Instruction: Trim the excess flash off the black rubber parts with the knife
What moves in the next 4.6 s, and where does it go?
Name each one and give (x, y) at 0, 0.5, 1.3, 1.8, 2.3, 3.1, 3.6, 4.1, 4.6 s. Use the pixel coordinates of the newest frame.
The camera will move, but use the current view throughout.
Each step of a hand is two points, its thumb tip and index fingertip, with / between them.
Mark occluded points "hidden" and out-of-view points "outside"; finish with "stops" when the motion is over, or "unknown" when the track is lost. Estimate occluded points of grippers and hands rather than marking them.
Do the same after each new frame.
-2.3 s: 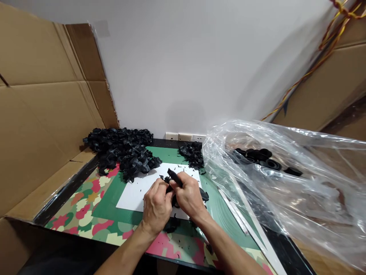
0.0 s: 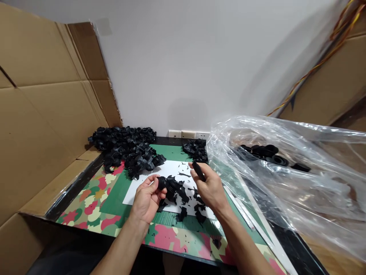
black ribbed rubber part: (162, 183) (168, 186) (168, 186) (165, 194) (169, 194) (171, 202) (166, 198) (170, 198) (173, 198)
black-handled trimming knife: (199, 172) (182, 187) (168, 196) (194, 173) (178, 204) (194, 187) (230, 202) (219, 206) (214, 206)
ragged black rubber flash piece: (176, 191) hidden hidden (185, 185) (180, 177) stops
left hand: (161, 177)/(157, 177) (170, 183)/(164, 181) (174, 184)/(168, 183) (168, 188)/(167, 187) (170, 189)/(169, 187) (174, 197)/(170, 194) (167, 191)/(168, 191) (178, 202)/(172, 192) (180, 202)/(176, 194)
right hand: (190, 173)/(185, 168) (176, 187)/(174, 187) (175, 188)/(173, 187) (195, 172)/(191, 170) (183, 196)/(174, 195) (193, 186)/(190, 190) (214, 194)/(193, 202) (195, 201)/(188, 198) (188, 204)/(186, 201)

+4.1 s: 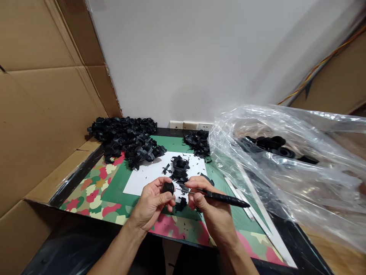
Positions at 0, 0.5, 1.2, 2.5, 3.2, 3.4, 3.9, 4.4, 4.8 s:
black ribbed rubber part: (168, 188) (172, 188) (174, 192) (176, 188) (163, 182) (164, 183) (173, 185) (167, 184) (166, 186)
black-handled trimming knife: (218, 197) (213, 197) (215, 211) (200, 186) (205, 183) (198, 187) (197, 181) (190, 183) (192, 187)
left hand: (176, 193)/(170, 182) (179, 192)/(175, 185) (180, 194)/(176, 187) (175, 189)/(173, 181) (161, 177)/(165, 184) (162, 177)/(165, 184) (162, 176)/(166, 180) (170, 190)/(169, 176) (172, 193)/(168, 180)
right hand: (194, 192)/(187, 188) (187, 194)/(185, 192) (189, 193)/(185, 196) (184, 186)/(185, 195) (187, 182)/(184, 188) (179, 189)/(179, 188) (178, 183)/(181, 190) (172, 187)/(172, 192) (171, 189)/(172, 196)

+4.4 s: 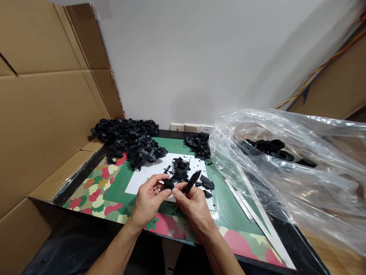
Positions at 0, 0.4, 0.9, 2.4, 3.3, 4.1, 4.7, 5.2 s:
black ribbed rubber part: (169, 184) (168, 186) (168, 187) (166, 189) (168, 194) stops
black-handled trimming knife: (191, 183) (192, 187) (193, 187) (219, 190) (202, 208) (216, 194) (192, 187) (193, 188)
left hand: (171, 190)/(170, 176) (174, 193)/(169, 180) (171, 188)/(168, 182) (171, 189)/(170, 189) (175, 194)/(175, 194) (174, 195)/(174, 193) (173, 195)/(175, 191) (177, 194)/(173, 189)
right hand: (173, 187)/(174, 192) (173, 188)/(173, 196) (175, 188)/(174, 196) (200, 186)/(191, 181) (186, 190)/(182, 192) (195, 191)/(191, 191) (177, 191)/(178, 201) (179, 191)/(180, 200)

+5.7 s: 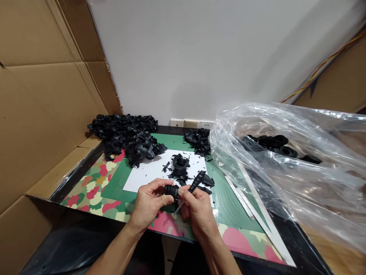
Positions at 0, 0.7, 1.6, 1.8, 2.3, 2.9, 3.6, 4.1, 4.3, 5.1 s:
black ribbed rubber part: (171, 192) (167, 192) (169, 197) (170, 197) (173, 203) (167, 196) (166, 191) (169, 190) (171, 191) (151, 177)
black-handled trimming knife: (193, 186) (204, 192) (209, 198) (210, 202) (230, 207) (216, 194) (199, 185) (185, 183) (187, 183) (204, 180)
left hand: (176, 198)/(173, 184) (171, 193)/(172, 189) (176, 197)/(176, 193) (177, 197)/(176, 193) (176, 203)/(177, 200) (172, 196)/(173, 193) (170, 195)/(168, 187) (173, 196)/(170, 185) (174, 196)/(171, 184) (150, 175)/(151, 173)
right hand: (179, 188)/(180, 196) (186, 192)/(183, 194) (187, 195)/(185, 194) (185, 197)/(184, 197) (200, 189)/(197, 190) (198, 194)/(192, 197) (183, 187)/(181, 188) (174, 186)/(176, 194) (175, 186)/(179, 196) (191, 181)/(193, 188)

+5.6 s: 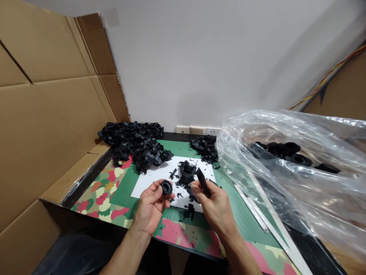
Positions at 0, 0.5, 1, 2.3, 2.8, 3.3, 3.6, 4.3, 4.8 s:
black ribbed rubber part: (166, 187) (168, 190) (167, 193) (172, 200) (170, 197) (171, 196) (172, 198) (174, 200) (172, 196)
black-handled trimming knife: (204, 184) (188, 185) (183, 182) (187, 187) (195, 192) (194, 192) (191, 191) (178, 203) (208, 191)
left hand: (165, 186)/(165, 182) (167, 187)/(170, 183) (165, 188)/(166, 184) (168, 196)/(170, 196) (170, 203)/(165, 193) (169, 194)/(168, 191) (172, 196)/(169, 192) (173, 202)/(171, 194) (170, 196)/(168, 189)
right hand: (192, 184)/(193, 190) (176, 187)/(176, 193) (170, 187)/(170, 192) (171, 193)/(176, 200) (179, 195)/(180, 202) (178, 194)/(177, 202) (182, 193)/(180, 199) (186, 200)/(182, 202) (194, 192)/(195, 198)

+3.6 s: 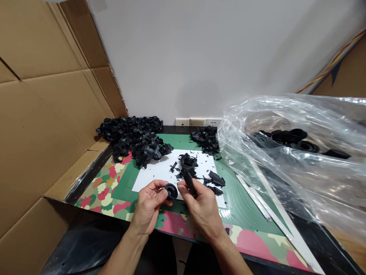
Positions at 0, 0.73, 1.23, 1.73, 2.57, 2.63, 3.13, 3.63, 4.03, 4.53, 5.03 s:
black ribbed rubber part: (171, 192) (173, 194) (171, 190) (171, 188) (176, 186) (176, 186) (172, 184) (183, 183) (180, 185) (179, 185) (179, 189)
black-handled trimming knife: (190, 183) (177, 196) (208, 183) (210, 183) (214, 182) (214, 183) (204, 184) (202, 176) (201, 177) (199, 176) (220, 179)
left hand: (170, 190)/(168, 186) (172, 196)/(170, 188) (169, 189)/(167, 183) (169, 188)/(168, 183) (174, 186)/(172, 181) (174, 186)/(173, 181) (166, 180)/(173, 182) (179, 184)/(174, 184) (186, 194)/(179, 179) (181, 192)/(177, 179) (182, 196)/(181, 183)
right hand: (181, 186)/(179, 192) (185, 193)/(181, 195) (193, 185)/(194, 191) unknown

